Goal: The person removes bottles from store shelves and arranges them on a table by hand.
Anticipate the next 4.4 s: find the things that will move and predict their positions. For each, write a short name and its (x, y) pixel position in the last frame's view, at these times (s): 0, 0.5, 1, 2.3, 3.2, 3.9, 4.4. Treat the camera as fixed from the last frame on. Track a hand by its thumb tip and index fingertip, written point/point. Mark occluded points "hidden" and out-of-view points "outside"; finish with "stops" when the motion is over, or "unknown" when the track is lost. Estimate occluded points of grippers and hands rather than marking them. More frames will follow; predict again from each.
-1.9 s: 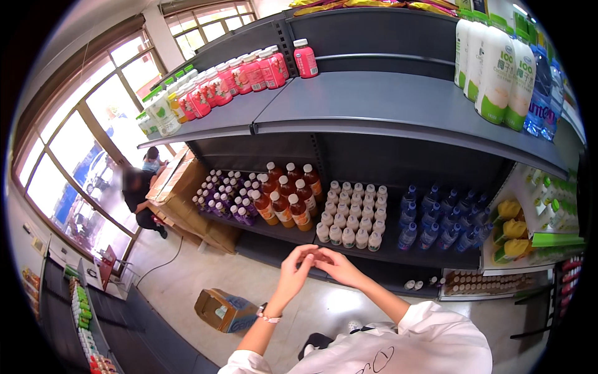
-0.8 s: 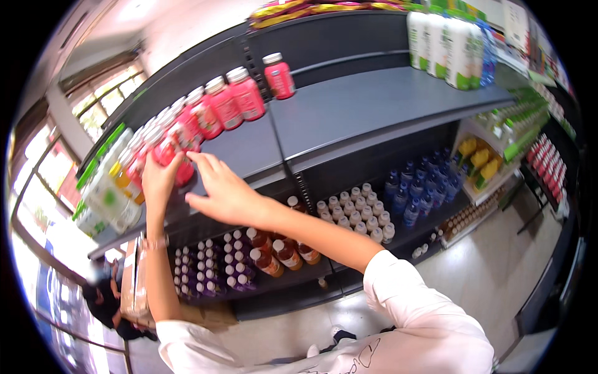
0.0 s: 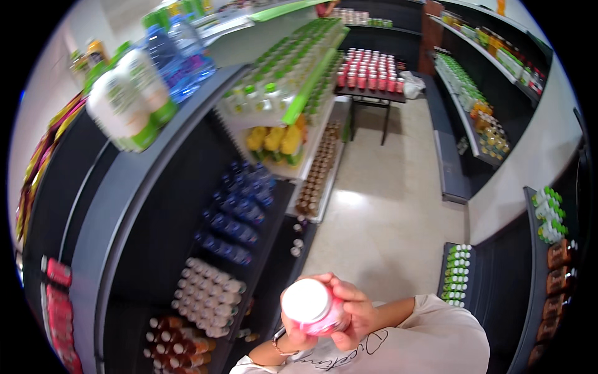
pink drink bottle with white cap: (316, 308) (423, 214) (413, 114) (446, 78) (440, 68) (426, 57) (407, 57)
left hand: (299, 333)/(321, 275) (423, 203)/(431, 201) (423, 121)/(424, 115) (447, 70)/(444, 72) (440, 62)/(436, 62) (427, 51)/(423, 51) (407, 52)/(404, 53)
right hand: (328, 333)/(338, 306) (442, 221)/(448, 198) (424, 109)/(426, 99) (448, 72)/(452, 73) (439, 63)/(438, 63) (428, 55)/(423, 54) (408, 54)/(404, 54)

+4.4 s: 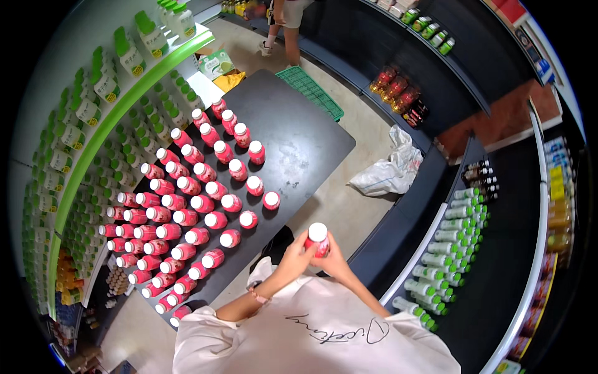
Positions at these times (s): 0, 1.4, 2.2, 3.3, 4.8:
pink drink bottle with white cap: (318, 241) (274, 179) (269, 192) hidden hidden
left hand: (316, 247)/(313, 231) (284, 179)/(279, 179) (311, 285)/(302, 289) (252, 343)/(248, 344) outside/(168, 372)
right hand: (307, 258)/(315, 230) (280, 183)/(267, 170) (296, 193)/(295, 190) (232, 317)/(231, 314) (181, 331)/(183, 326)

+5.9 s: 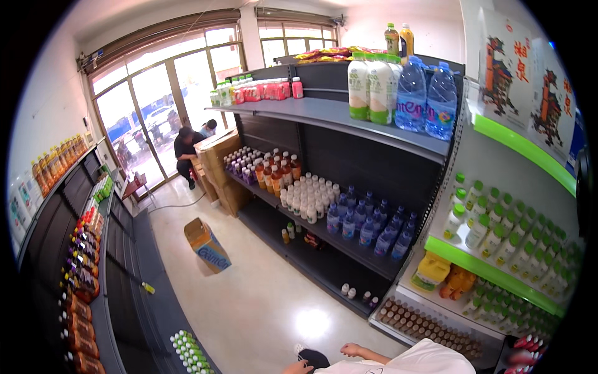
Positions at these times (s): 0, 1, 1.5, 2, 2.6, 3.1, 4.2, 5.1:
pink drink bottle with white cap: hidden (256, 92) (256, 92) (256, 92) (255, 95) (244, 116) (274, 281) outside
left hand: (311, 367)/(304, 361) (260, 245)/(259, 244) (249, 188)/(251, 188) (241, 106)/(241, 104) (260, 87)/(259, 83) (237, 110)/(238, 102) (279, 258)/(275, 289) outside
right hand: (337, 351)/(338, 352) (273, 242)/(273, 244) (249, 184)/(248, 184) (237, 114)/(242, 105) (244, 107)/(247, 103) (238, 125)/(247, 110) (266, 264)/(284, 287) outside

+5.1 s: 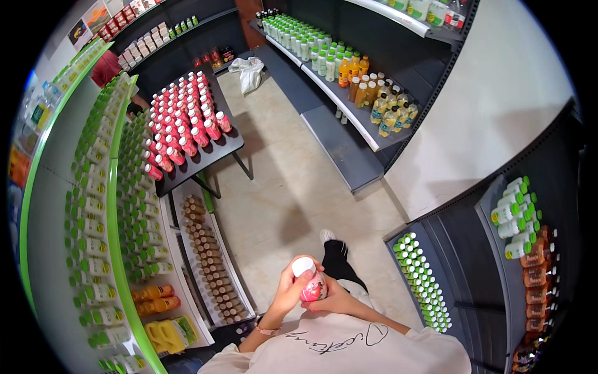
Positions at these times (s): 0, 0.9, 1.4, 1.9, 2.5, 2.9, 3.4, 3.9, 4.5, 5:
pink drink bottle with white cap: (310, 281) (291, 134) (277, 78) (268, 65) (236, 49) (234, 56) (207, 69) (205, 77) stops
left hand: (309, 269)/(315, 262) (287, 134)/(292, 135) (271, 68)/(273, 72) (258, 58)/(257, 60) (236, 46)/(236, 50) (228, 51)/(229, 59) (204, 62)/(203, 71) (200, 69)/(203, 78) (203, 75)/(207, 86) (201, 81)/(203, 88)
right hand: (305, 305)/(302, 277) (304, 109)/(296, 116) (281, 67)/(279, 75) (267, 60)/(264, 67) (240, 41)/(235, 43) (233, 54)/(231, 56) (209, 70)/(203, 70) (209, 77)/(201, 80) stops

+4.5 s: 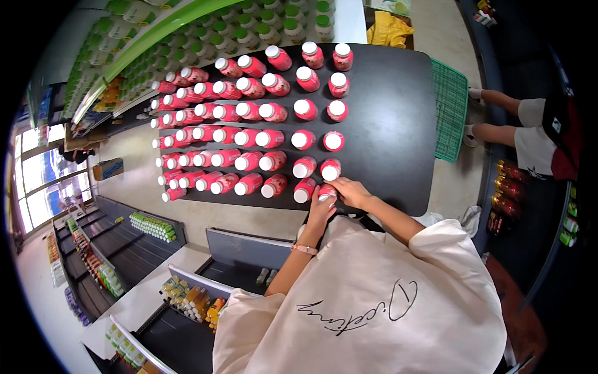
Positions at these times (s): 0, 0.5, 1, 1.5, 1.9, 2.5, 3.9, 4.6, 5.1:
left hand: (334, 197)/(320, 187) (326, 185)/(320, 177) (321, 185)/(319, 179) (317, 185)/(318, 180) (324, 184)/(325, 180) (317, 184)/(322, 181) (325, 198)/(301, 184) (327, 177)/(287, 163) (323, 173)/(289, 162)
right hand: (342, 194)/(328, 181) (351, 192)/(337, 182) (359, 200)/(351, 191) stops

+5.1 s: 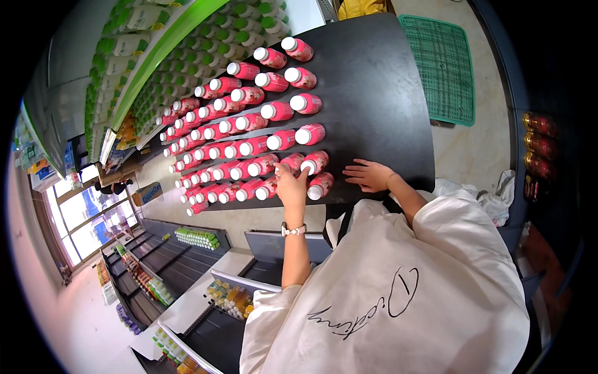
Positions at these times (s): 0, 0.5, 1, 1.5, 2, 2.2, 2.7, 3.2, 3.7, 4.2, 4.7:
pink drink bottle with white cap: (315, 163) (309, 162) (310, 161) (311, 160) (311, 160) (311, 159) (315, 157) (321, 154) (344, 145) (344, 145) hidden
left hand: (308, 168)/(276, 163) (308, 167)/(277, 162) (306, 166)/(283, 163) (304, 163)/(289, 161) (305, 162)/(288, 161) (305, 163)/(288, 164) (314, 161)/(294, 168) (312, 164)/(293, 168) (293, 186)/(290, 177) (241, 242)/(241, 231) (179, 334)/(175, 313)

